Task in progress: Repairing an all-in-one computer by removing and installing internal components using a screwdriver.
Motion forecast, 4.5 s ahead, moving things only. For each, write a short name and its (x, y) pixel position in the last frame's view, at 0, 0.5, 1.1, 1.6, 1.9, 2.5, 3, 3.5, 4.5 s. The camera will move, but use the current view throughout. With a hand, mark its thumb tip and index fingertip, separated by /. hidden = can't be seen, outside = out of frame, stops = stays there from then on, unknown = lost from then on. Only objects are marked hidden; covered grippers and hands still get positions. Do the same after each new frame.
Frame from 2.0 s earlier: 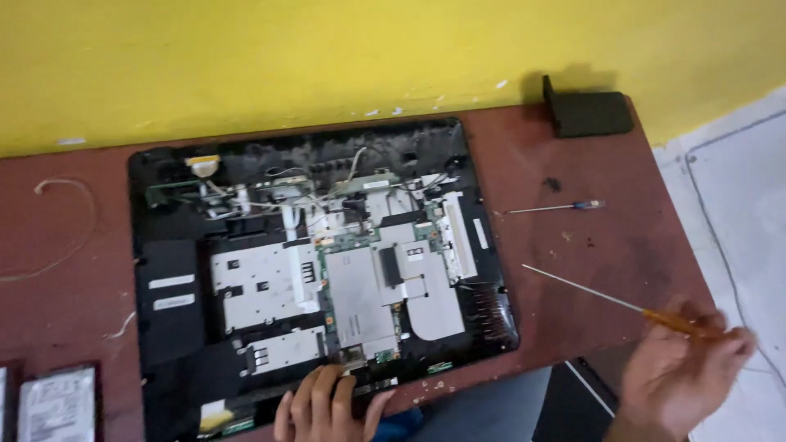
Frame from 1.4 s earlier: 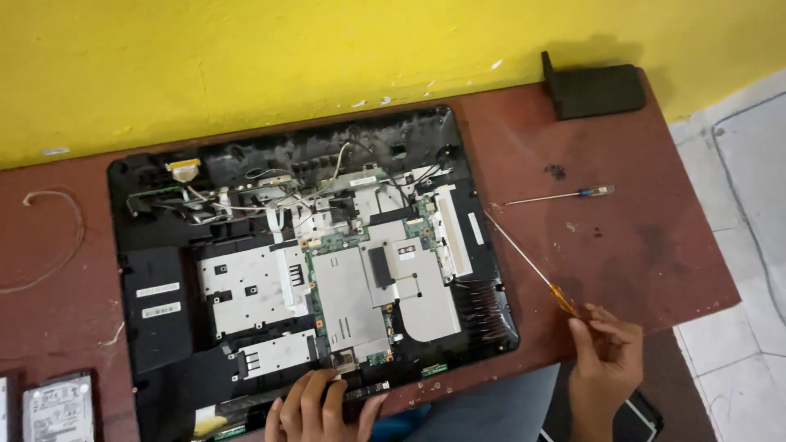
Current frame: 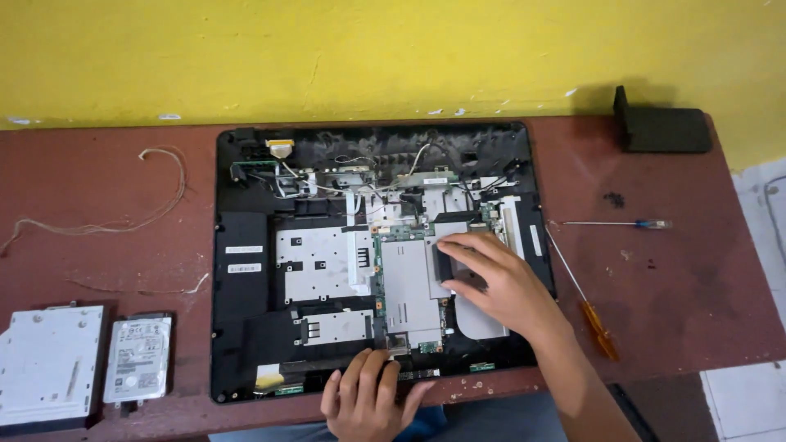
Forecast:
metal shield plate with black block: (437, 277) (438, 277) (438, 278) (439, 278) (438, 278) (438, 278) (439, 275) (445, 274) (136, 244)
left hand: (430, 382)/(392, 369) (431, 383)/(394, 369) (432, 382)/(396, 369) (439, 388)/(397, 365) (422, 341)/(392, 321) (415, 331)/(399, 306) (417, 329)/(399, 307) (374, 383)/(355, 376) (231, 393)/(238, 385)
right hand: (445, 285)/(438, 245) (446, 286)/(436, 252) (450, 281)/(438, 253) (443, 289)/(436, 250) (443, 286)/(435, 251) (445, 283)/(438, 254) (445, 282)/(437, 250) (448, 281)/(444, 248) (100, 240)/(82, 201)

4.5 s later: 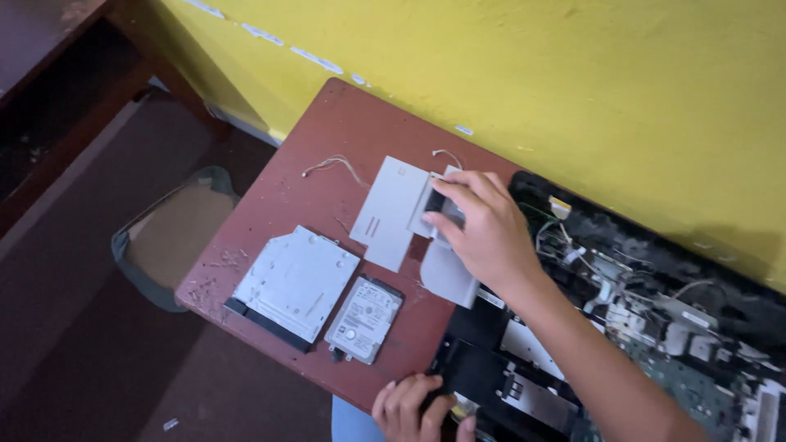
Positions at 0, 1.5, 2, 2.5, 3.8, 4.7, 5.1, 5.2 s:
metal shield plate with black block: (421, 225) (401, 212) stops
left hand: (468, 411)/(452, 399) (473, 398)/(457, 390) (437, 396)/(429, 386) (470, 398)/(451, 385) (625, 417)/(631, 404) (633, 433)/(638, 423) stops

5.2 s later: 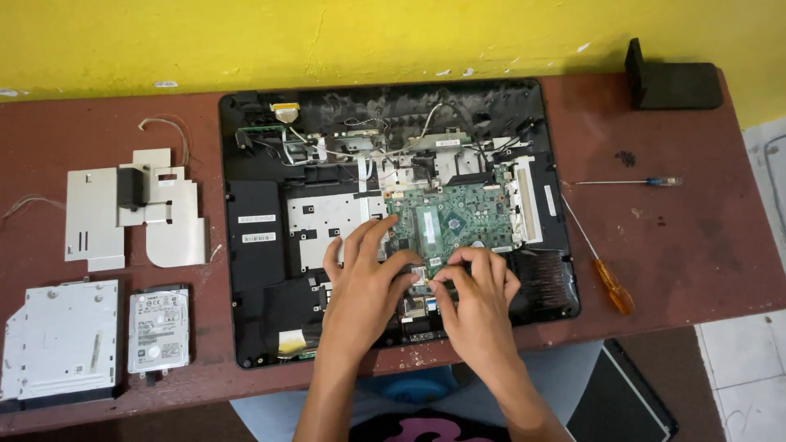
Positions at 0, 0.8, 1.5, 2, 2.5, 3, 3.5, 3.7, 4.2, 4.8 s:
orange-handled screwdriver: (596, 257) (596, 257) (596, 257) (596, 257) (596, 257) (596, 257) (596, 257) (596, 257) (597, 261) (632, 261)
left hand: (414, 274)/(415, 265) (414, 274)/(407, 260) (402, 266)/(403, 265) (408, 267)/(398, 243) (413, 272)/(399, 233) (414, 272)/(397, 232) (403, 266)/(393, 236) (399, 264)/(390, 251) (397, 266)/(408, 264) (390, 262)/(409, 261)
right hand: (434, 283)/(440, 286) (432, 298)/(428, 289) (426, 263)/(421, 260) (421, 263)/(422, 260) (428, 266)/(433, 267) (428, 265)/(437, 267) (413, 247)/(414, 245) (422, 232)/(413, 225) (596, 290)/(613, 269) (648, 295)/(680, 288)

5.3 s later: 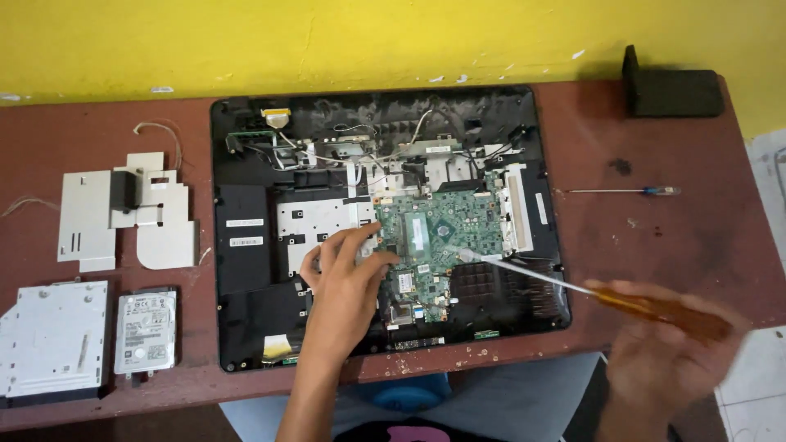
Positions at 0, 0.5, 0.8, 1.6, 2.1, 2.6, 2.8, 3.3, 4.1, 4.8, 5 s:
orange-handled screwdriver: (587, 291) (503, 262) (502, 259) (478, 246) (474, 237) (446, 271) (435, 274) (443, 272) (455, 260) (423, 315) (440, 298)
left hand: (379, 266)/(397, 264) (390, 273)/(394, 261) stops
right hand: (667, 333)/(693, 307) (565, 264)/(578, 236) (565, 262)/(579, 228) (506, 241)/(528, 212) (506, 221)/(528, 194) (463, 293)/(482, 248) (453, 288)/(459, 243) (464, 285)/(460, 282) (484, 269)/(454, 236) (465, 317)/(405, 327) (481, 284)/(418, 293)

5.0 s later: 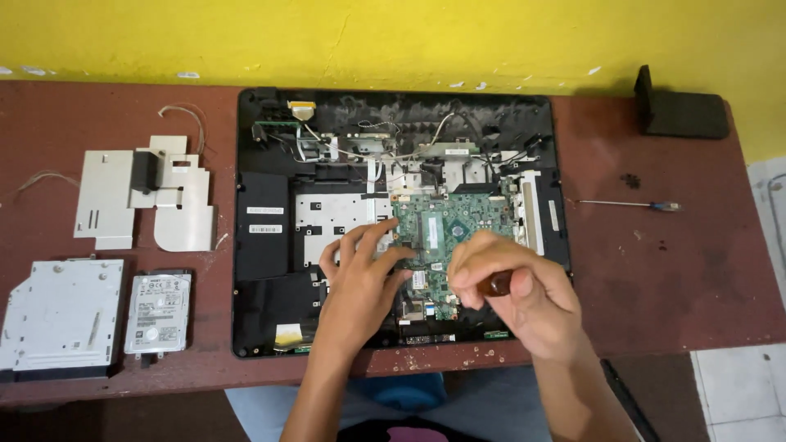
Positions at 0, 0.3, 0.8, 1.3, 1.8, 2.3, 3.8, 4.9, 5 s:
orange-handled screwdriver: (488, 284) (505, 281) (489, 279) (495, 277) (516, 259) (490, 278) (494, 265) (479, 280) (468, 277)
right hand: (522, 274)/(455, 282) (582, 322)/(501, 273) (504, 302)/(473, 264) (527, 266)/(505, 274) (540, 236)/(508, 268) (500, 281)/(500, 272) (590, 278)/(495, 251) (505, 288)/(474, 270) (516, 270)/(467, 265)

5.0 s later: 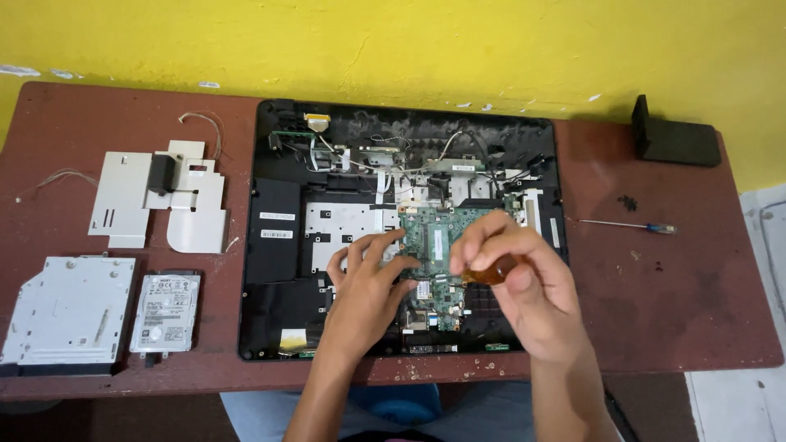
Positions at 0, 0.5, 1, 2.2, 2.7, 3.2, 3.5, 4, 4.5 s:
orange-handled screwdriver: (476, 276) (495, 281) (487, 278) (499, 283) (490, 269) (486, 297) (500, 288) (493, 286) (507, 286)
right hand: (522, 270)/(475, 266) (546, 290)/(501, 267) (525, 262)/(458, 270) (506, 292)/(504, 274) (525, 264)/(469, 235) (517, 299)/(461, 301) (550, 281)/(493, 266) (539, 295)/(482, 284) (529, 320)/(523, 273)

